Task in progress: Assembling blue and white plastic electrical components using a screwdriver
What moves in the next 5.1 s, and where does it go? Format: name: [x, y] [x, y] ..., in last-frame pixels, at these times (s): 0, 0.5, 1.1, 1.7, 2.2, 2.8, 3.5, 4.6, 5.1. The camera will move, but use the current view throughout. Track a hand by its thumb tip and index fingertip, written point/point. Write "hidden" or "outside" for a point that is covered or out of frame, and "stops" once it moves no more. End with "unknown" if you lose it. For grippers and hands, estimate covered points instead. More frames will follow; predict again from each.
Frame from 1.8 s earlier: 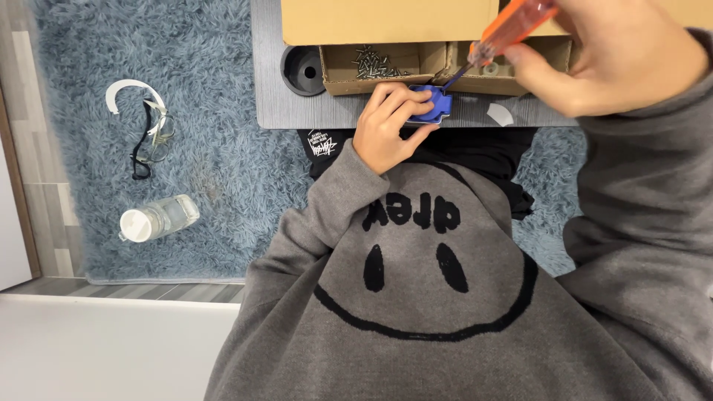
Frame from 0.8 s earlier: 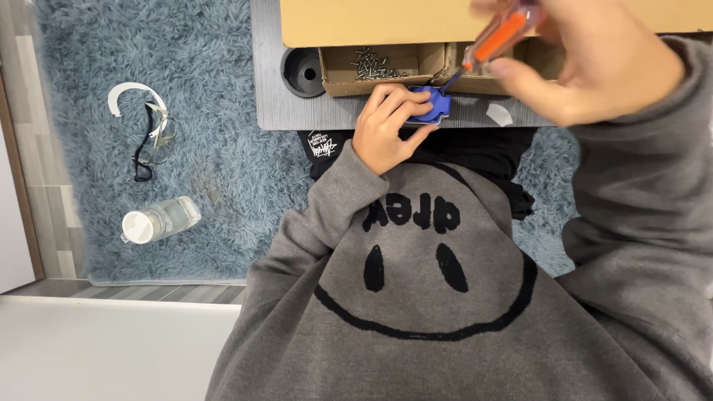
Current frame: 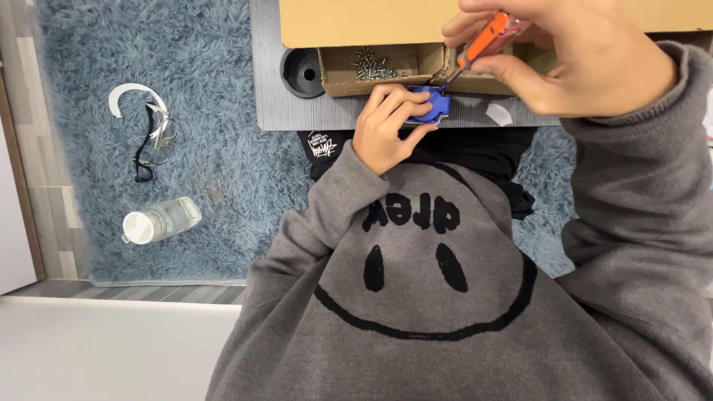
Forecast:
orange-handled screwdriver: [479, 47] [490, 41] [470, 36] [481, 45] [541, 52] [559, 64] [584, 74] [509, 95] [500, 96]
small metal screw: hidden hidden hidden hidden [383, 59] [383, 71] [413, 108] [442, 119] [441, 120]
left hand: [438, 122]/[427, 107] [437, 120]/[427, 108] [438, 121]/[428, 107] [438, 124]/[428, 104] [391, 80]/[371, 58] [381, 78]/[381, 66] [412, 113]/[416, 103] [438, 122]/[434, 107] [436, 122]/[434, 106]
right hand: [479, 59]/[471, 17] [468, 53]/[501, 21] [473, 42]/[517, 4] [484, 52]/[531, 22] [559, 58]/[638, 29] [587, 69]/[670, 34] [613, 68]/[622, 36] [482, 101]/[546, 39] [501, 103]/[517, 35]

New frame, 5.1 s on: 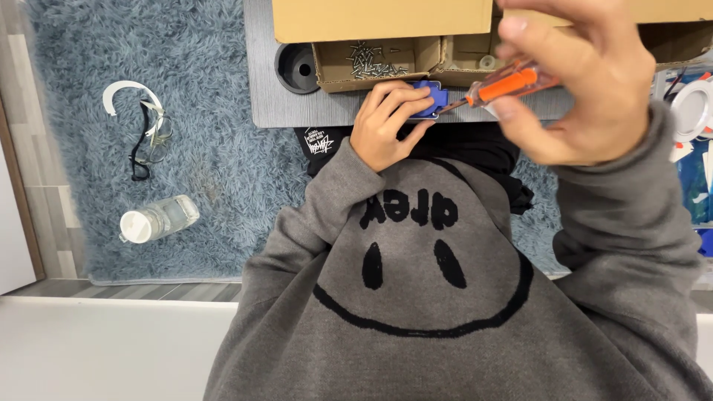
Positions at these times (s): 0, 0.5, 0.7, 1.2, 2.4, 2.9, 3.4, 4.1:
orange-handled screwdriver: [496, 89] [495, 82] [500, 85] [495, 85] [487, 86] [484, 86] [481, 89] [486, 82]
right hand: [497, 97]/[513, 26] [459, 88]/[501, 28] [443, 88]/[503, 27] [488, 98]/[490, 23] [455, 96]/[480, 38] [465, 99]/[476, 19] [446, 102]/[463, 44] [492, 91]/[480, 13]

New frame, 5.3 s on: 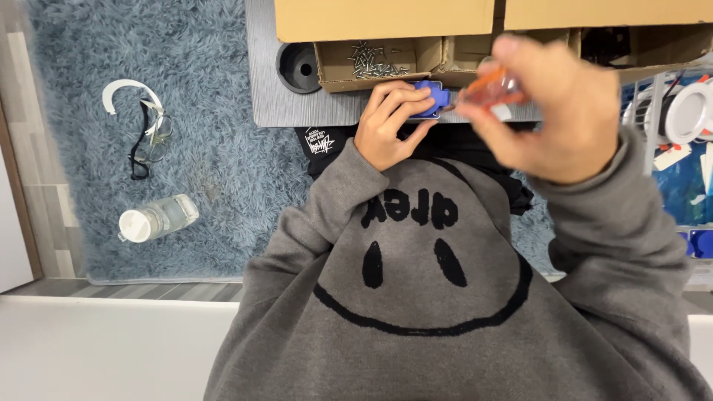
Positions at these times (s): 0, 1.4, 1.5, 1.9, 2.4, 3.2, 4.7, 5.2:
orange-handled screwdriver: [483, 89] [521, 56] [539, 66] [535, 93] [537, 98] [433, 126] [387, 87] [405, 91]
small metal screw: hidden [379, 45] [387, 54] [383, 100] [387, 108] hidden hidden hidden
left hand: [435, 117]/[430, 102] [432, 119]/[422, 103] [419, 118]/[406, 99] [388, 109]/[381, 94] [383, 109]/[388, 101] [437, 146]/[433, 104] [380, 106]/[403, 94] [400, 93]/[422, 55]
right hand: [458, 101]/[502, 46] [561, 60]/[620, 46] [589, 70]/[653, 55] [593, 95]/[653, 70] [594, 101]/[654, 72] [413, 144]/[445, 91] [421, 118]/[441, 94] [422, 117]/[440, 93]

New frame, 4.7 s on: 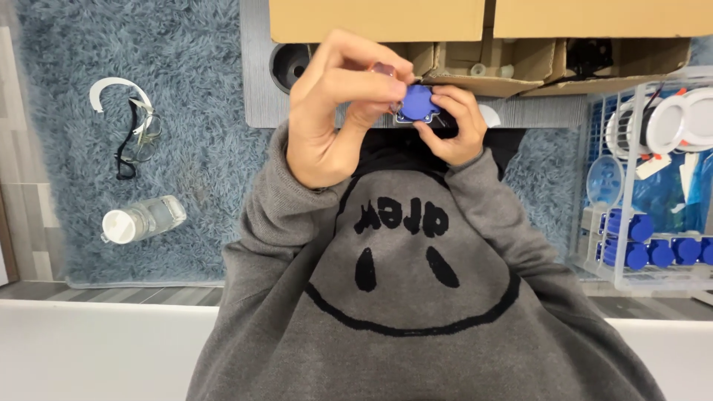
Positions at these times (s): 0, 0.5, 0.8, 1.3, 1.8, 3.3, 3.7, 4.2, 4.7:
orange-handled screwdriver: [385, 80] [403, 85] [403, 90] [401, 91] [403, 86] stops
left hand: [379, 99]/[401, 88] [398, 88]/[420, 50] [421, 104]/[422, 49] [423, 99]/[422, 44] [422, 92]/[419, 38] [426, 92]/[415, 31] [419, 94]/[418, 30] [425, 90]/[414, 30] [424, 87]/[417, 31]

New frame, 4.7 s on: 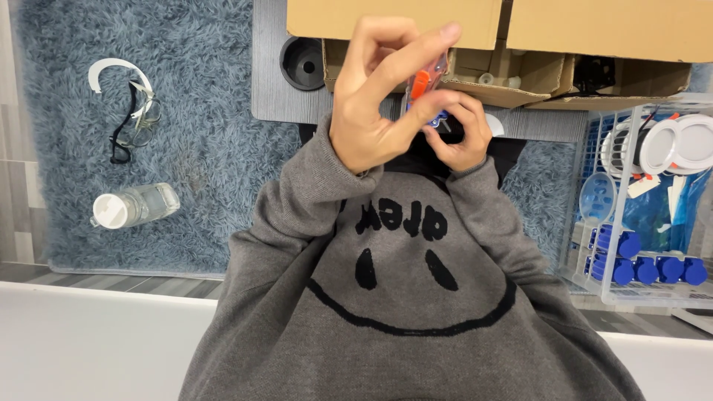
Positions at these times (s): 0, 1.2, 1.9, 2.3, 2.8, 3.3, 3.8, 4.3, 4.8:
orange-handled screwdriver: [424, 80] [419, 72] [422, 76] [424, 70] [423, 63] [421, 61] [426, 61] stops
left hand: [446, 88]/[445, 31] [404, 69]/[437, 23] [434, 92]/[441, 27] [410, 69]/[438, 22] [419, 68]/[435, 19] [410, 63]/[429, 11] [417, 70]/[432, 14] [419, 69]/[436, 18] [420, 74]/[437, 24]

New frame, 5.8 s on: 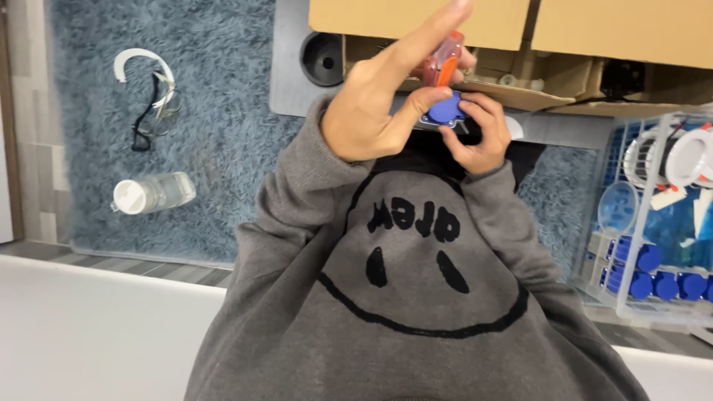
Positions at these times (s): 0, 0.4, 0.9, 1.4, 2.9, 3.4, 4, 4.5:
orange-handled screwdriver: [442, 67] [363, 64] [365, 58] [375, 57] [373, 97] [373, 92] [378, 82] [338, 89]
small metal screw: hidden hidden hidden hidden [487, 123] [470, 128] [450, 134] [406, 134]
left hand: [446, 85]/[451, 22] [371, 74]/[310, 21] [377, 59]/[329, 43] [389, 61]/[349, 39] [362, 100]/[279, 58] [400, 108]/[297, 43] [440, 103]/[320, 29] [396, 114]/[277, 47]
right hand: [444, 125]/[464, 104] [442, 126]/[464, 105] [442, 126]/[465, 105] [443, 125]/[465, 106] [490, 124]/[495, 121] [476, 128]/[483, 126] [461, 134]/[466, 131] [452, 129]/[454, 127]

